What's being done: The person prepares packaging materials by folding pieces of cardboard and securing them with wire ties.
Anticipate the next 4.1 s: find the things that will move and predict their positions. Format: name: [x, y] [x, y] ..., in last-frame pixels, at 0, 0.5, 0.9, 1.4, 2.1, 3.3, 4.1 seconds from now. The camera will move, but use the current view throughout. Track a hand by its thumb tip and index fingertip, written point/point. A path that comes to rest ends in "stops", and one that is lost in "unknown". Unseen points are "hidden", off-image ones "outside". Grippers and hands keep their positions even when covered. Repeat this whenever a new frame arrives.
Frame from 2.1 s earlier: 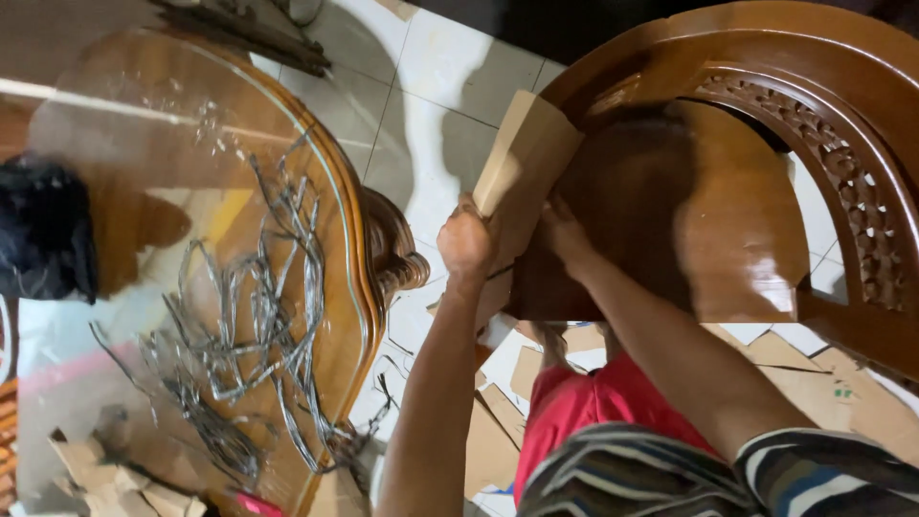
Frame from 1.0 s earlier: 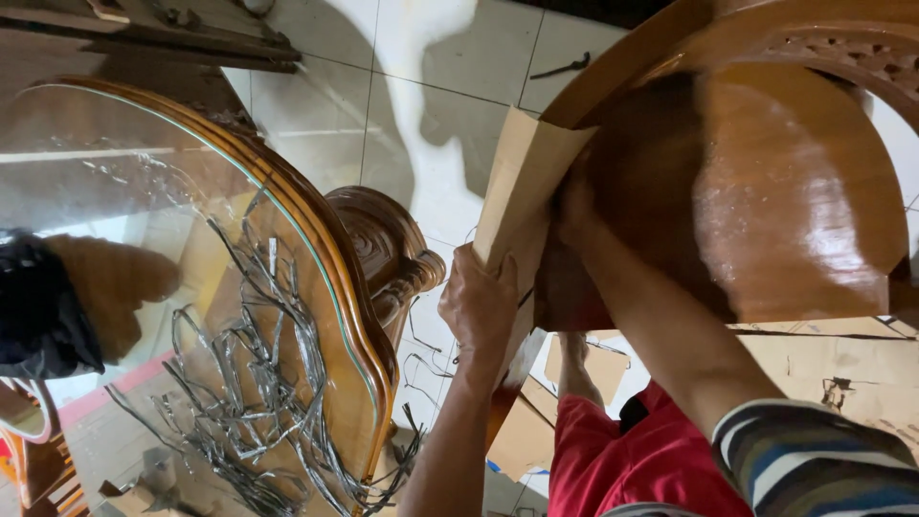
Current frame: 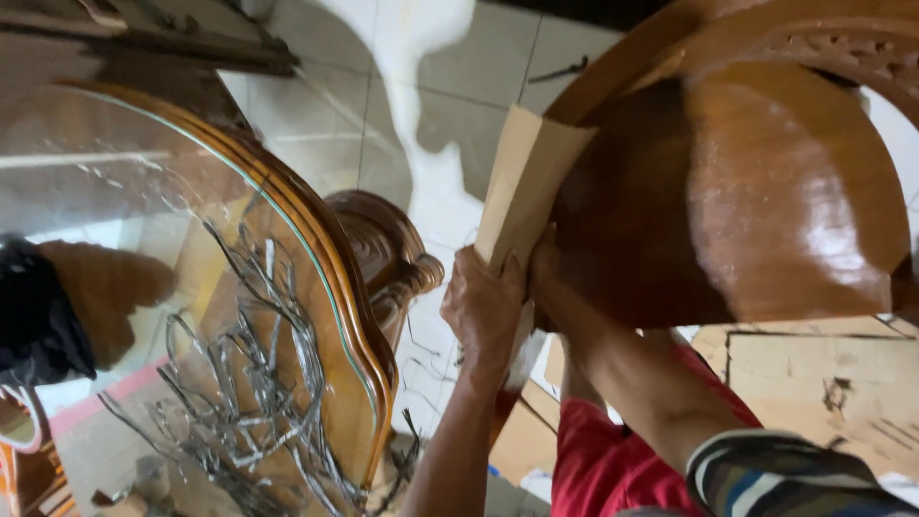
folded brown cardboard sheet: [523, 187] [529, 184] [533, 184] [522, 195] [511, 200] [597, 80] [589, 91]
left hand: [514, 263]/[481, 257] [517, 259]/[484, 259] [511, 252]/[486, 255] [503, 292]/[483, 290] [509, 296]/[463, 274] [613, 108]/[566, 57] [619, 109]/[574, 79]
right hand: [537, 204]/[528, 208] [526, 230]/[521, 229] [472, 237]/[524, 194] [471, 248]/[507, 222] [509, 188]/[603, 114] [638, 74]/[590, 105] [628, 75]/[597, 92]

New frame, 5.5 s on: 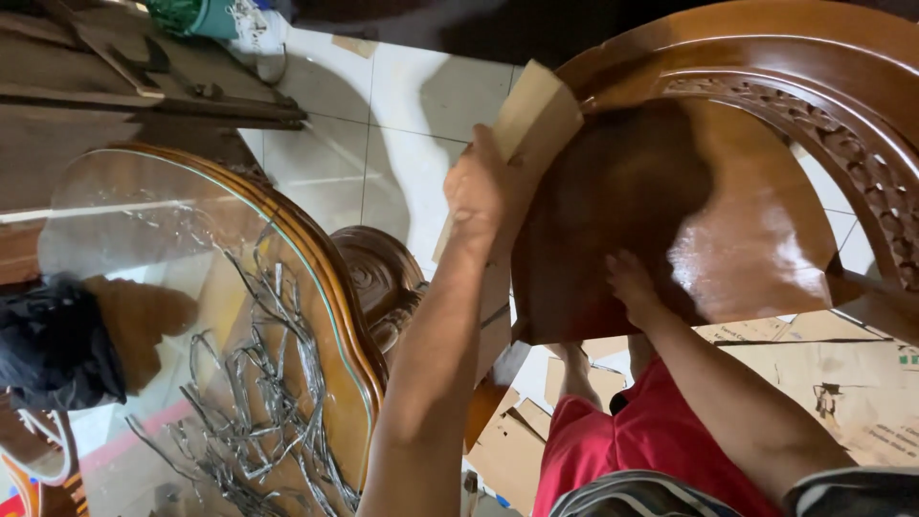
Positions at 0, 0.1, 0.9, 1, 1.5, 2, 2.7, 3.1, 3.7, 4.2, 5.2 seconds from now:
folded brown cardboard sheet: [520, 144] [516, 157] [519, 150] [516, 151] [476, 202] [479, 213] [477, 211] [476, 216] [471, 221] [450, 252] [438, 269]
left hand: [516, 160]/[487, 142] [501, 172]/[476, 152] [486, 227]/[448, 208] [490, 236]/[452, 220] [484, 282]/[434, 273] [481, 272]/[448, 253] [479, 277]/[447, 266] [478, 277]/[448, 271] [475, 268]/[449, 279] [482, 287]/[418, 270] [474, 399]/[471, 388]
right hand: [605, 254]/[618, 254] [632, 276]/[643, 278] [509, 243]/[523, 216] [505, 241]/[517, 212] [489, 281]/[502, 247] [482, 275]/[491, 267] [475, 230]/[473, 235] [473, 255]/[474, 257] [479, 260]/[484, 261] [553, 274]/[561, 266] [477, 279]/[490, 245]

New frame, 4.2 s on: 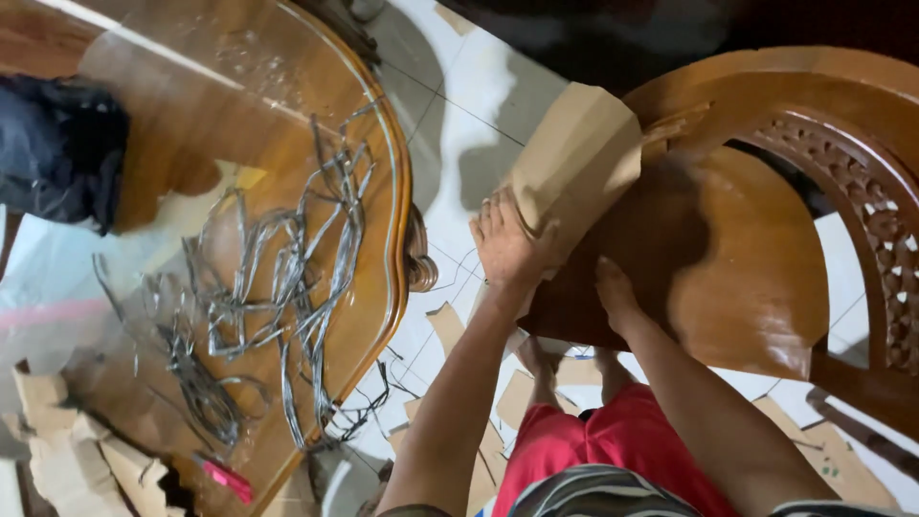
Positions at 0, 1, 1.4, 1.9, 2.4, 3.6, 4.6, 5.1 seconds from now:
folded brown cardboard sheet: [574, 165] [568, 155] [566, 158] [568, 156] [551, 181] [570, 149] [535, 200] [535, 200]
left hand: [558, 228]/[505, 192] [503, 332]/[498, 325] [509, 365]/[510, 361] [519, 399]/[527, 394] [520, 399]/[520, 394] [509, 417]/[516, 414] [367, 465]/[378, 462] [391, 486]/[401, 483]
right hand: [600, 258]/[601, 260] [555, 220]/[571, 200] [568, 158]/[638, 134] [596, 130]/[660, 115] [609, 124]/[628, 130] [508, 218]/[516, 214] [294, 427]/[288, 426] [293, 351]/[289, 351]

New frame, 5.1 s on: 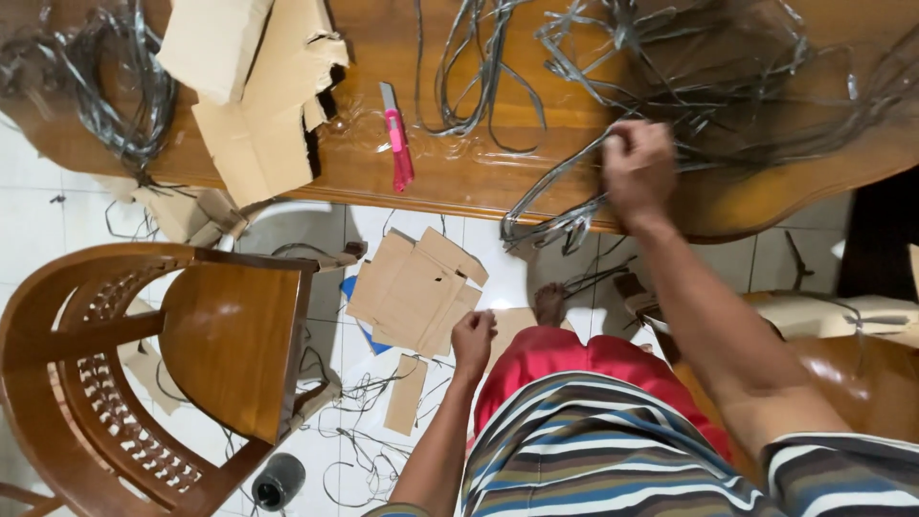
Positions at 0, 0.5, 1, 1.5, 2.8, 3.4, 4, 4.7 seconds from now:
grey plastic tie strip: hidden hidden hidden hidden hidden [554, 96] outside outside
grey plastic tie strip: [615, 132] [647, 104] [912, 35] [906, 85] [906, 85] [906, 85] hidden hidden
left hand: [491, 312]/[494, 317] [526, 281]/[529, 287] [559, 283]/[561, 294] [565, 280]/[565, 291] [505, 214]/[507, 216] [499, 249]/[505, 251] [638, 215]/[648, 219] outside
right hand: [611, 144]/[608, 139] [646, 109]/[649, 113] outside [772, 138]/[767, 129] [664, 158]/[662, 148] [536, 138]/[534, 132] outside outside

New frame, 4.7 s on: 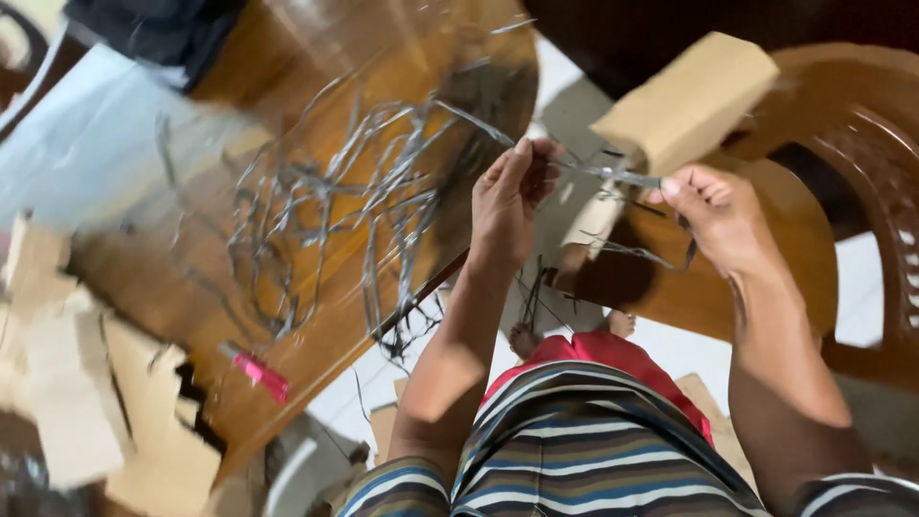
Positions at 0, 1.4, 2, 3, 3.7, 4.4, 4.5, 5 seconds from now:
folded brown cardboard sheet: [686, 106] [642, 139] [627, 156] [630, 161] [665, 148] [702, 128] [705, 119] [693, 99]
grey plastic tie strip: [603, 174] [719, 149] [668, 147] [646, 148] [669, 132] [647, 101] [647, 101] [648, 140]
left hand: [526, 146]/[547, 149] [707, 122]/[673, 89] [659, 143]/[644, 115] [679, 129]/[657, 108] [675, 132]/[659, 111] [687, 104]/[673, 85] [684, 100]/[672, 85] [678, 65]/[674, 74]
right hand: [664, 185]/[653, 201] [763, 184]/[750, 194] [729, 200]/[735, 201] [699, 127]/[678, 144] [708, 142]/[705, 147] [790, 88]/[791, 104] [724, 72]/[732, 90] [624, 137]/[644, 139]

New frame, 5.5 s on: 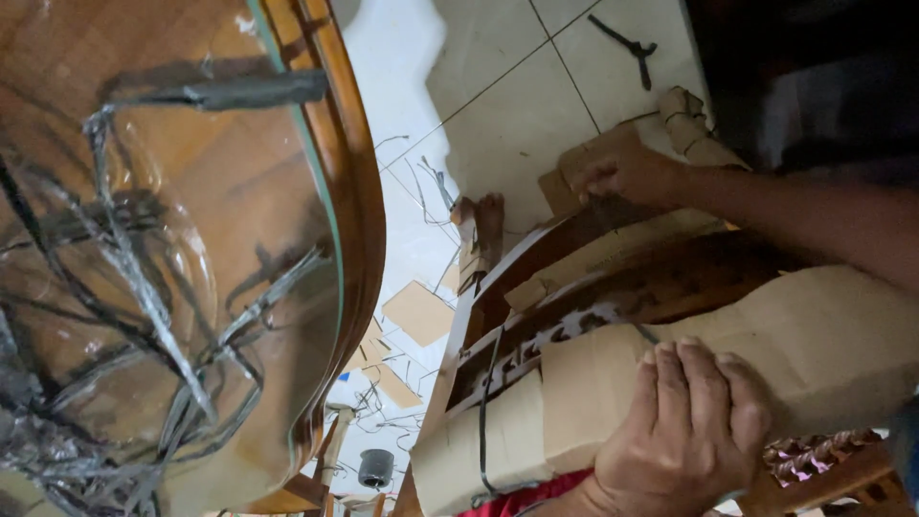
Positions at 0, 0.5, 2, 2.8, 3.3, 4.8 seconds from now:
folded brown cardboard sheet: [732, 359] [715, 412] [779, 401] [814, 366] [794, 376] [794, 376]
grey plastic tie strip: [638, 325] [644, 358] [755, 426] [751, 394] [766, 441] [782, 407]
left hand: [736, 377]/[725, 366] [722, 438]/[711, 408] [787, 432]/[735, 414] [713, 381]/[737, 331] [728, 411]/[741, 399] [767, 432]/[758, 418]
right hand: [588, 190]/[579, 202] [630, 291]/[596, 270] [768, 436]/[746, 410] [791, 448]/[750, 465] [828, 473]/[795, 510] [711, 423]/[733, 429]

